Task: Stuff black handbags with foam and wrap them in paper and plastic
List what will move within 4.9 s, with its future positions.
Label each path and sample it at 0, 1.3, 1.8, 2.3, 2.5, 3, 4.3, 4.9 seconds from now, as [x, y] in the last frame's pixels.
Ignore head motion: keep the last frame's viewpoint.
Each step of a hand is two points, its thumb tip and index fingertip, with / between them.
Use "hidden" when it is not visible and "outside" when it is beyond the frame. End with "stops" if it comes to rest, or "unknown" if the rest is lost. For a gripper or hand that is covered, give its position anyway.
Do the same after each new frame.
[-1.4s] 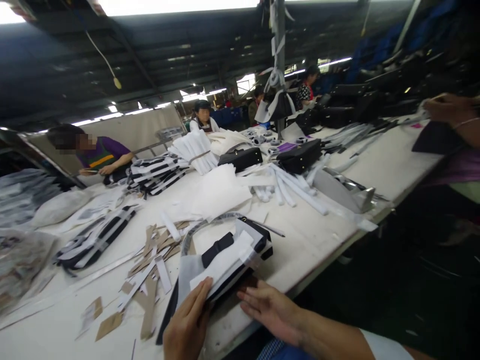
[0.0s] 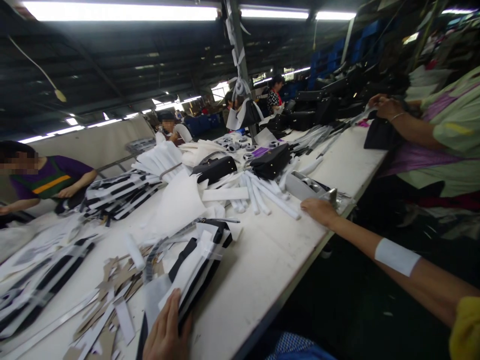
black handbag wrapped in foam and paper: [191, 268] [186, 275] [183, 273] [176, 264] [175, 260] [169, 263] [205, 297] [197, 305]
translucent white paper strip: [311, 213] [288, 277] [269, 307] [239, 307] [245, 314] [221, 303] outside [191, 307]
left hand: [184, 309]/[175, 291] [183, 312]/[174, 292] [177, 313]/[166, 295] [163, 312]/[148, 296] [163, 308]/[145, 294] [154, 320]/[134, 307] [201, 345]/[207, 319] [197, 355]/[205, 326]
right hand: [301, 208]/[301, 209] [279, 264]/[275, 265] [256, 291]/[246, 267] [218, 277]/[206, 264] [216, 302]/[207, 280] [230, 317]/[223, 290] [220, 323]/[210, 331] [182, 268]/[187, 261]

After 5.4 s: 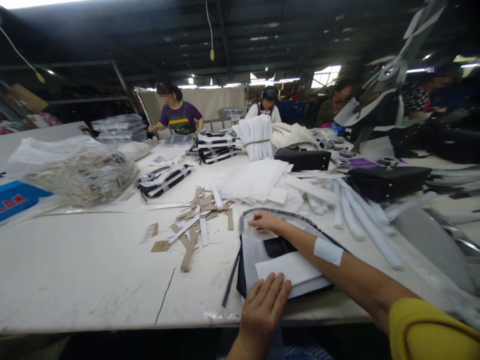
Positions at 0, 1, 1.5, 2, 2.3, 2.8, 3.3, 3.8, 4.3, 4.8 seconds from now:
black handbag wrapped in foam and paper: [285, 262] [294, 259] [294, 260] [295, 262] [295, 261] [295, 260] [291, 264] [294, 270] [297, 268] [297, 263]
translucent white paper strip: [259, 250] [264, 267] [266, 277] [268, 283] [271, 292] [270, 295] [266, 272] [261, 268] [272, 348] outside
left hand: [281, 300]/[291, 284] [282, 296]/[290, 280] [277, 302]/[286, 288] [273, 303]/[278, 295] [270, 304]/[274, 300] [272, 305]/[277, 290] [269, 306]/[278, 290] [270, 303]/[279, 288] [271, 305]/[281, 288] [267, 302]/[279, 287]
right hand: [247, 223]/[251, 224] [265, 258]/[260, 260] [277, 277]/[269, 281] [282, 284]/[274, 288] [284, 288]/[275, 295] [287, 302]/[273, 303] [266, 253]/[261, 246] [264, 246]/[256, 241] [282, 338]/[268, 338] outside

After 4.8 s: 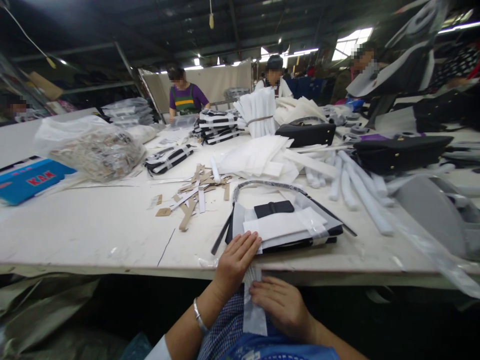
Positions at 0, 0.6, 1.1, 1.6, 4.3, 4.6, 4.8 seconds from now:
translucent white paper strip: [253, 298] [265, 285] [254, 240] [254, 238] hidden hidden hidden
left hand: [250, 254]/[260, 241] [251, 255]/[260, 242] [245, 256]/[254, 250] [253, 248]/[247, 235] unknown
right hand: [264, 304]/[251, 302] [271, 273]/[259, 273] [260, 228]/[250, 228] [252, 228]/[257, 228] unknown

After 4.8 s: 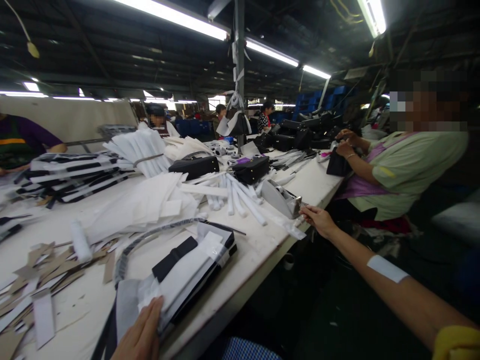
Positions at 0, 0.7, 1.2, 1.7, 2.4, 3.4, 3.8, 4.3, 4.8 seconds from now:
black handbag wrapped in foam and paper: hidden [175, 276] [169, 282] [172, 281] [166, 282] [166, 278] [168, 283] [168, 287] [174, 283]
translucent white paper strip: hidden [141, 300] [137, 299] [144, 303] [145, 304] [143, 295] [148, 297] [143, 297] [151, 296]
piece of clear tape: [300, 207] [242, 243] [133, 305] [139, 304] [145, 301] [145, 298] [145, 298] hidden hidden
right hand: [298, 207]/[300, 210] [246, 250]/[250, 251] [146, 303]/[155, 295] [152, 294]/[152, 294] [154, 295]/[152, 292] [136, 288]/[142, 275] [142, 294]/[148, 281] [147, 309]/[131, 274] [141, 284]/[140, 278]

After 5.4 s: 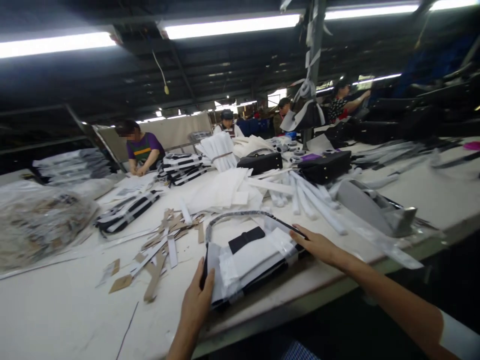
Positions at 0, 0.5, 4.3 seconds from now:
black handbag wrapped in foam and paper: [251, 258] [238, 253] [242, 234]
translucent white paper strip: [227, 272] [217, 274] [220, 261]
left hand: [209, 266]/[202, 258] [160, 273]/[167, 251] [219, 167]/[227, 191]
right hand: [290, 231]/[293, 225] [284, 229]/[285, 208] [308, 174]/[303, 175]

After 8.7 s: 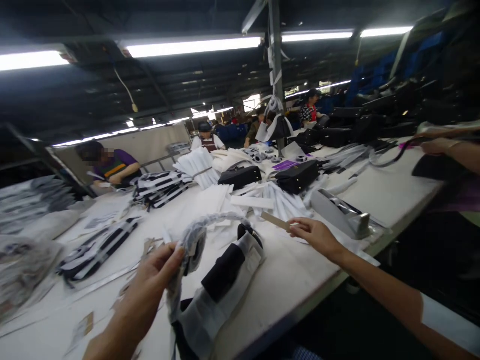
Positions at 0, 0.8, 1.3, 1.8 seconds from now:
black handbag wrapped in foam and paper: [221, 290] [208, 303] [212, 302] [216, 300]
translucent white paper strip: [203, 318] [192, 329] [197, 324] [200, 320]
coiled black strap in white wrap: [193, 248] [187, 254] [194, 255] [190, 259]
brown cardboard strip: [277, 222] [213, 254] [215, 261] [213, 260]
right hand: [290, 228]/[286, 226] [222, 261]/[225, 259] [217, 264]/[220, 265] [220, 264]/[215, 264]

